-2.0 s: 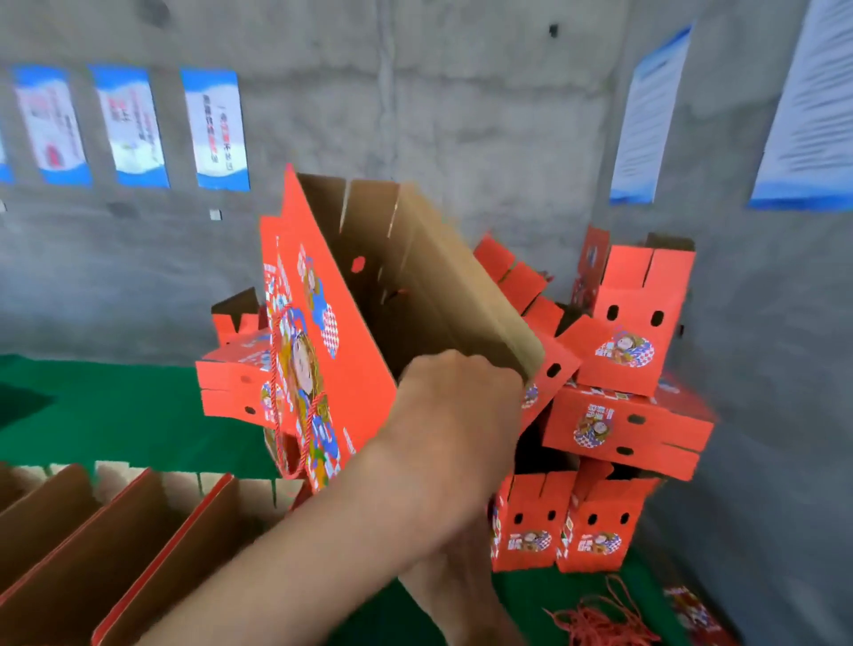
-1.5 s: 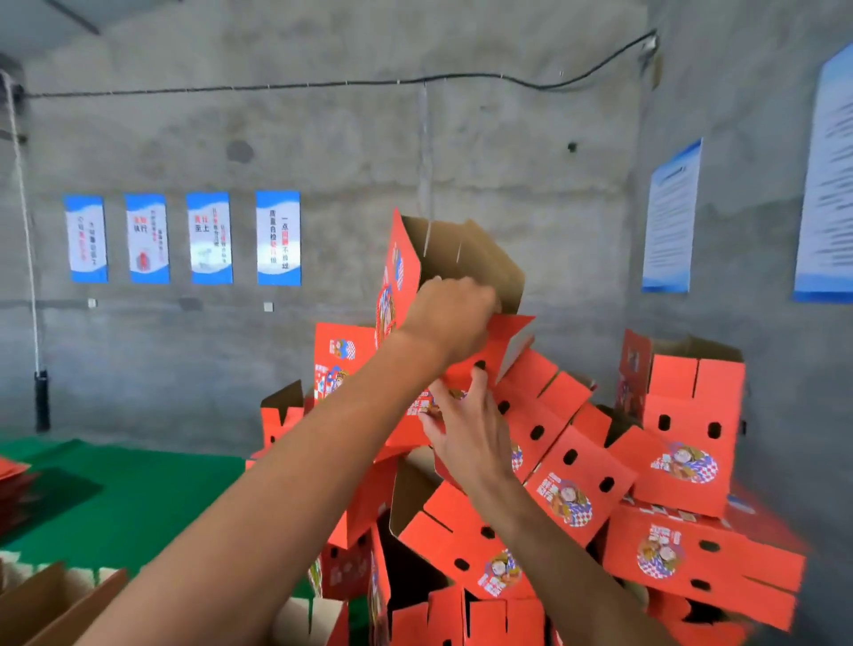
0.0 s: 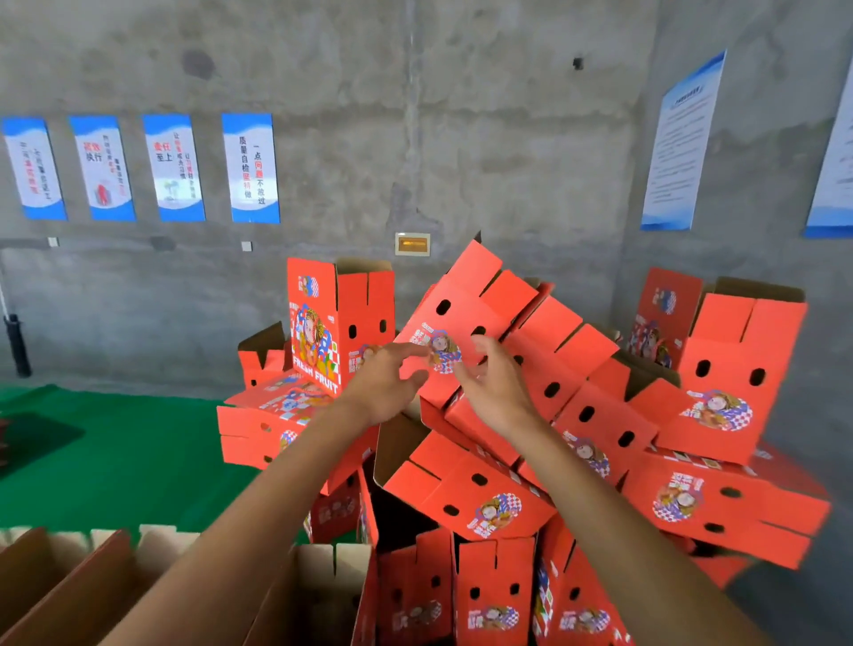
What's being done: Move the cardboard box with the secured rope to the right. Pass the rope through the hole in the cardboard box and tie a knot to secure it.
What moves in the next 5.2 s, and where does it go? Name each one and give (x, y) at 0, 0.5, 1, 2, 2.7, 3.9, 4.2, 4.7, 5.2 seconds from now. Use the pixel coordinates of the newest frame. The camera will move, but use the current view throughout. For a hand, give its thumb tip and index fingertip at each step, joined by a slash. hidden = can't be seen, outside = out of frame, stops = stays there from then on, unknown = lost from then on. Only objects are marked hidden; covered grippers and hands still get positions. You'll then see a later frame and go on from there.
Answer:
red cardboard fruit box: (316, 599) (316, 599) outside outside outside outside outside outside outside
left hand: (421, 374)/(429, 354) outside/(357, 632) outside outside outside outside outside (424, 639)/outside outside
right hand: (458, 365)/(471, 340) outside outside outside outside outside outside outside outside

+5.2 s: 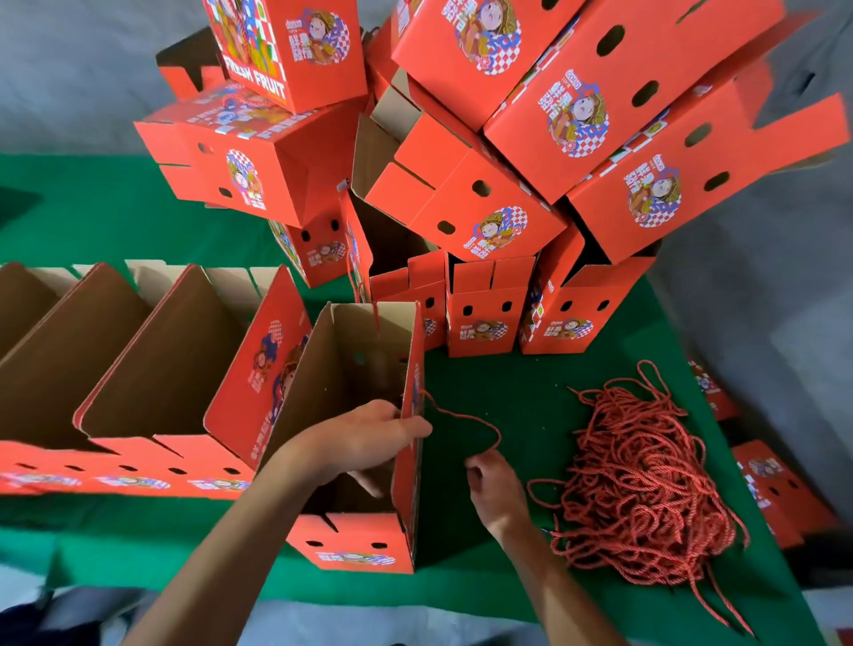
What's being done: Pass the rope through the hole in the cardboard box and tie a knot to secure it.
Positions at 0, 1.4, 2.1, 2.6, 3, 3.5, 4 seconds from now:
red cardboard fruit box: (353, 437) (329, 442) (352, 439) (352, 439) (417, 430) (366, 432) (360, 423)
short red rope: (473, 420) (402, 437) (421, 465) (426, 460) hidden hidden hidden
short red rope: hidden hidden hidden hidden (528, 519) (515, 464) (514, 500)
left hand: (431, 420)/(425, 431) (371, 386)/(386, 432) (405, 459)/(407, 433) (282, 355)/(332, 339) (338, 378)/(339, 364) (419, 395)/(406, 389) (423, 400)/(434, 390)
right hand: (474, 471)/(465, 466) (396, 449)/(393, 451) (518, 482)/(520, 472) (494, 472)/(495, 484) (519, 409)/(507, 411) (529, 434)/(531, 421) (525, 502)/(518, 495)

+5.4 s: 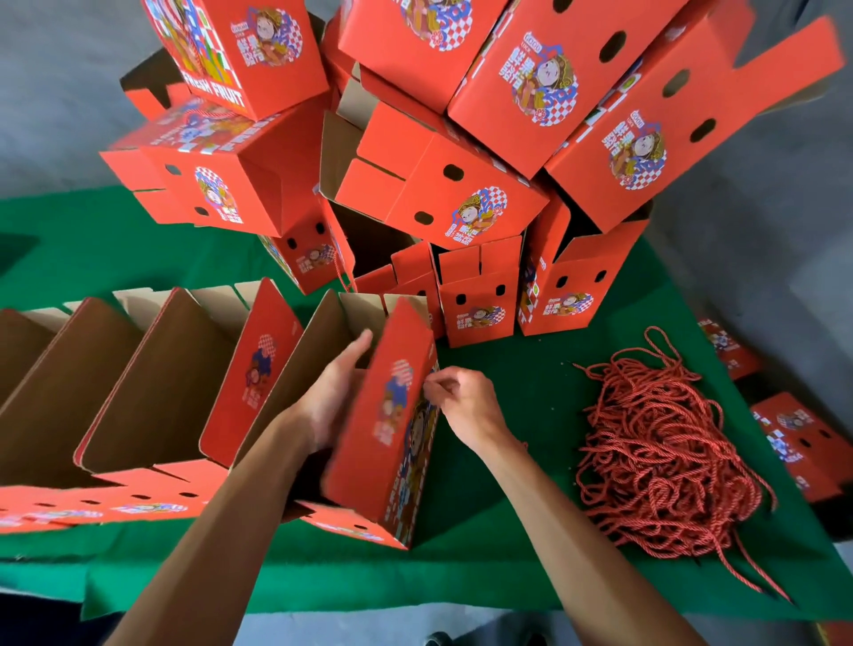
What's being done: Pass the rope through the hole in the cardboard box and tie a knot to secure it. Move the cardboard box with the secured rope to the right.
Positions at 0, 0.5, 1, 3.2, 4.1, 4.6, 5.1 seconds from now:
red cardboard fruit box: (357, 424) (355, 421) (354, 419) (351, 411) (368, 388) (206, 7) outside
short red rope: (432, 386) (433, 379) (485, 441) (416, 389) hidden hidden hidden
right hand: (425, 386)/(425, 386) (431, 381)/(429, 384) (507, 504)/(526, 507) (391, 492)/(401, 448) (351, 521)/(351, 447) (288, 277)/(287, 173) outside

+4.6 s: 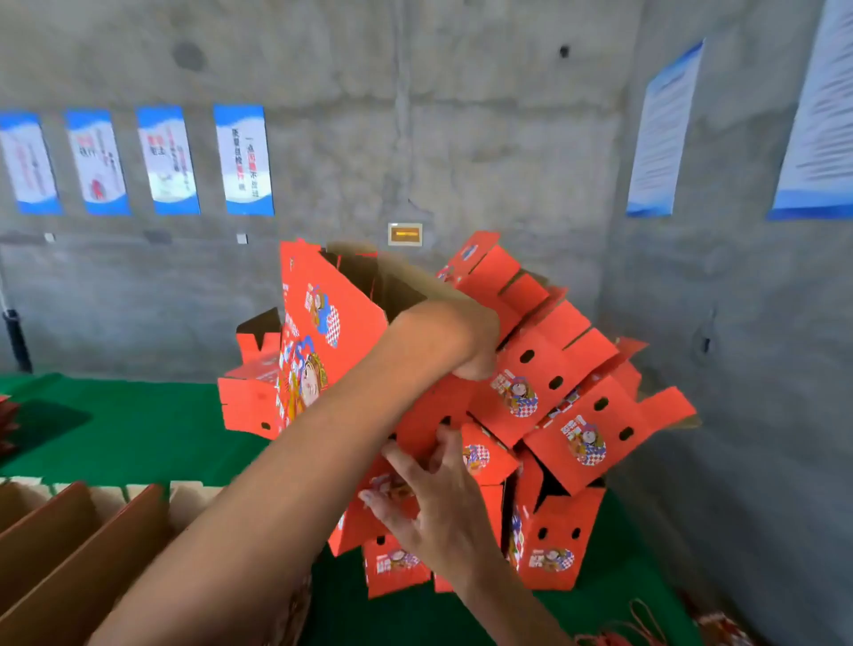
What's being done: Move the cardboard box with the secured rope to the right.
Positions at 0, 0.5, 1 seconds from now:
red cardboard fruit box: (373, 380) (390, 241) (369, 292)
left hand: (481, 355)/(467, 344) (410, 234)/(425, 223) (383, 291)/(404, 245)
right hand: (367, 495)/(380, 440) (368, 327)/(371, 314) (354, 325)/(359, 299)

